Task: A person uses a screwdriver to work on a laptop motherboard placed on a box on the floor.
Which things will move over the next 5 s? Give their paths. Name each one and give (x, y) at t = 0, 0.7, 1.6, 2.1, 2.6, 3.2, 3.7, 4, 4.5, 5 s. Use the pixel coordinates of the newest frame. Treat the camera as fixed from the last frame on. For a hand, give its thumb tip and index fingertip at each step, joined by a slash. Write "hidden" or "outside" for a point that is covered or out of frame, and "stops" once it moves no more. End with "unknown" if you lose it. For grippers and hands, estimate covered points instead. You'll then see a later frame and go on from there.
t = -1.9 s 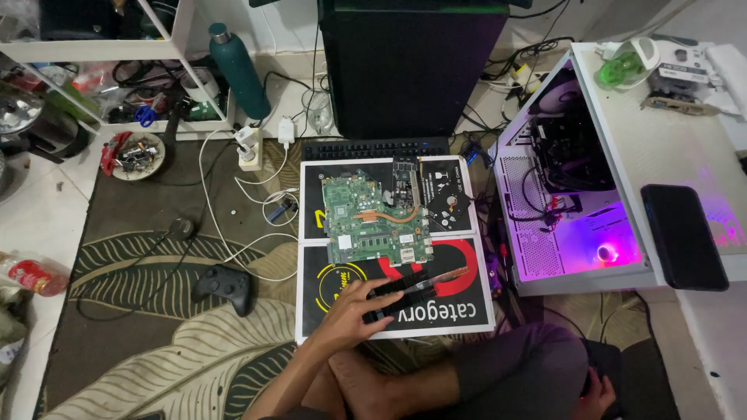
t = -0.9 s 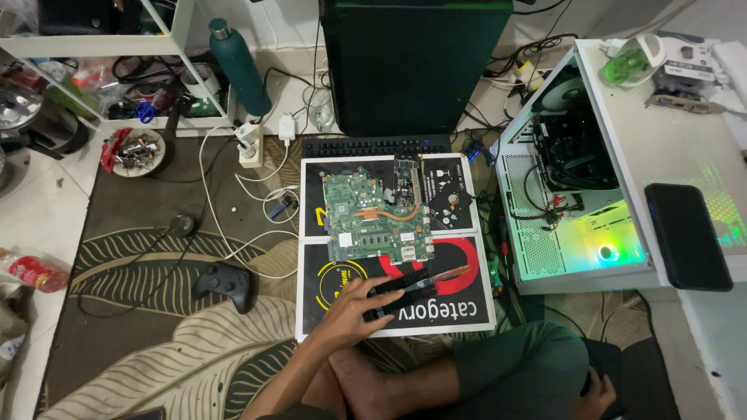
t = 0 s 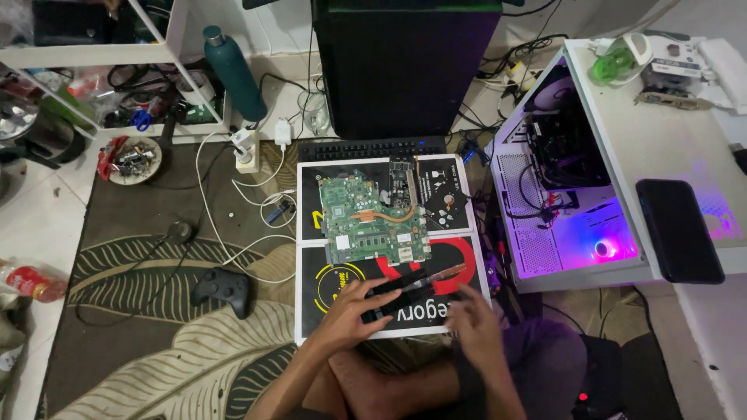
right hand: (455, 310)/(458, 287) (442, 261)/(441, 259) (440, 260)/(445, 249) unknown

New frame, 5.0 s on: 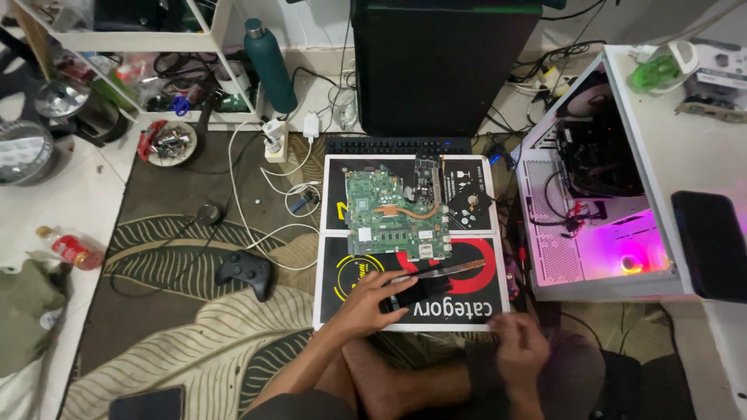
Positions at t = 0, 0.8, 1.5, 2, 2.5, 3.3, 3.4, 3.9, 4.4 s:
left hand: (402, 313)/(416, 281) (403, 312)/(413, 278) (401, 313)/(402, 263) stops
right hand: (508, 322)/(505, 316) (459, 248)/(461, 244) (469, 250)/(476, 245) (468, 252)/(475, 247) (468, 252)/(474, 247) (466, 251)/(474, 247) (471, 251)/(479, 247) (466, 251)/(475, 247) (465, 253)/(472, 248)

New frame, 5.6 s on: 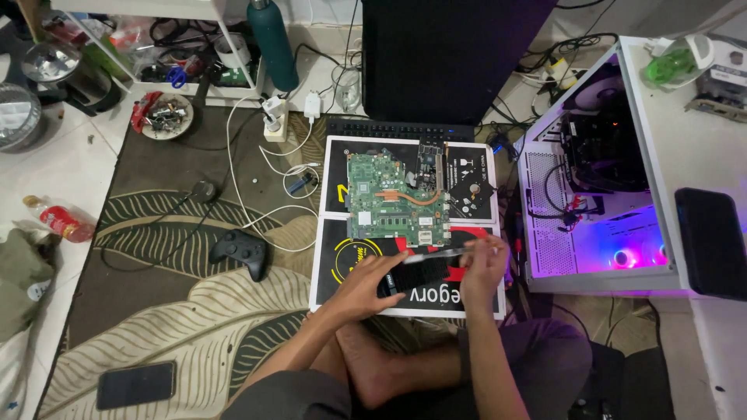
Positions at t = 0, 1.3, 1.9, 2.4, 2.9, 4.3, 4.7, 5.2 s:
toothbrush with translucent reddish handle: (453, 251) (439, 259) (451, 251) (446, 255) (441, 258) (460, 250) (443, 256) (451, 253)

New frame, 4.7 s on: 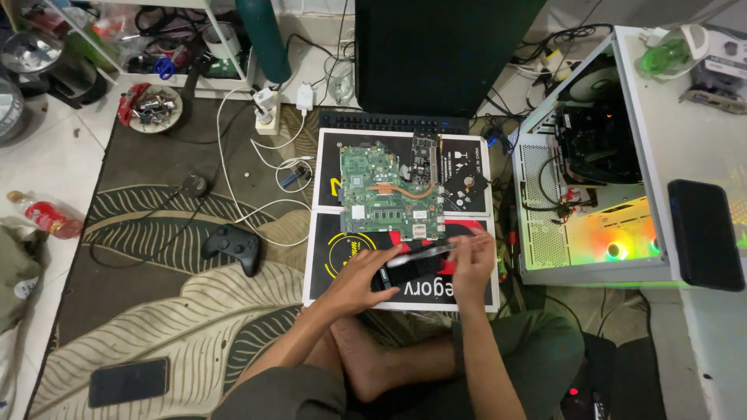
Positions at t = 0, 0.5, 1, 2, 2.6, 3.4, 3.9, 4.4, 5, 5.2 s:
toothbrush with translucent reddish handle: (438, 250) (446, 246) (457, 244) (437, 250) (444, 249) (442, 249) (431, 255) stops
right hand: (470, 236)/(480, 231) (471, 235)/(482, 230) (480, 233)/(489, 227) (464, 235)/(473, 226) (473, 236)/(483, 229) (472, 236)/(482, 229) (458, 237)/(469, 229) (459, 236)/(469, 230) (458, 235)/(465, 228) (454, 236)/(463, 228)

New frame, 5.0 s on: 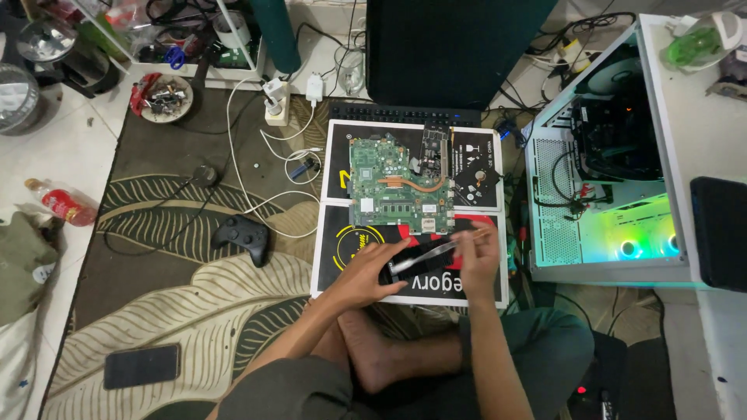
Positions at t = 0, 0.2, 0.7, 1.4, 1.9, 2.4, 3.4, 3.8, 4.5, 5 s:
toothbrush with translucent reddish handle: (440, 250) (439, 249) (451, 241) (445, 243) (441, 247) (447, 245) (461, 240) (453, 243) (449, 245) (443, 250)
right hand: (469, 230)/(477, 223) (466, 231)/(475, 223) (472, 229)/(482, 223) (470, 228)/(479, 223) (471, 228)/(480, 224) (476, 227)/(488, 223) (488, 228)/(498, 223) (481, 229)/(490, 224) (478, 228)/(489, 222) (473, 231)/(481, 223)

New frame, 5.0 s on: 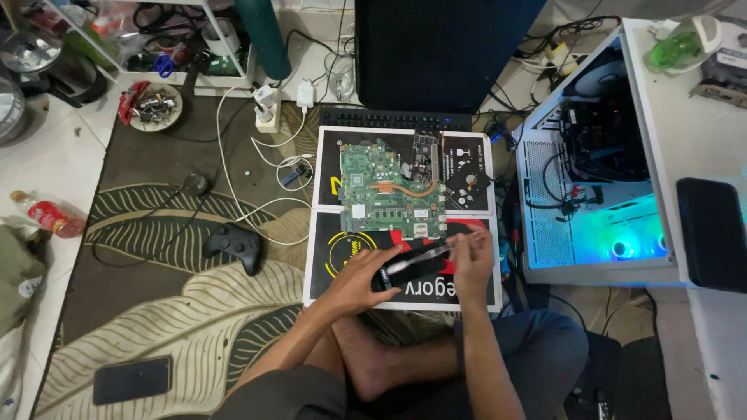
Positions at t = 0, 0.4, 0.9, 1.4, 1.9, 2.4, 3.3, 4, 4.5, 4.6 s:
toothbrush with translucent reddish handle: (435, 253) (448, 246) (436, 253) (442, 246) (455, 243) (442, 247) (452, 241) (437, 251) (447, 244) (435, 251)

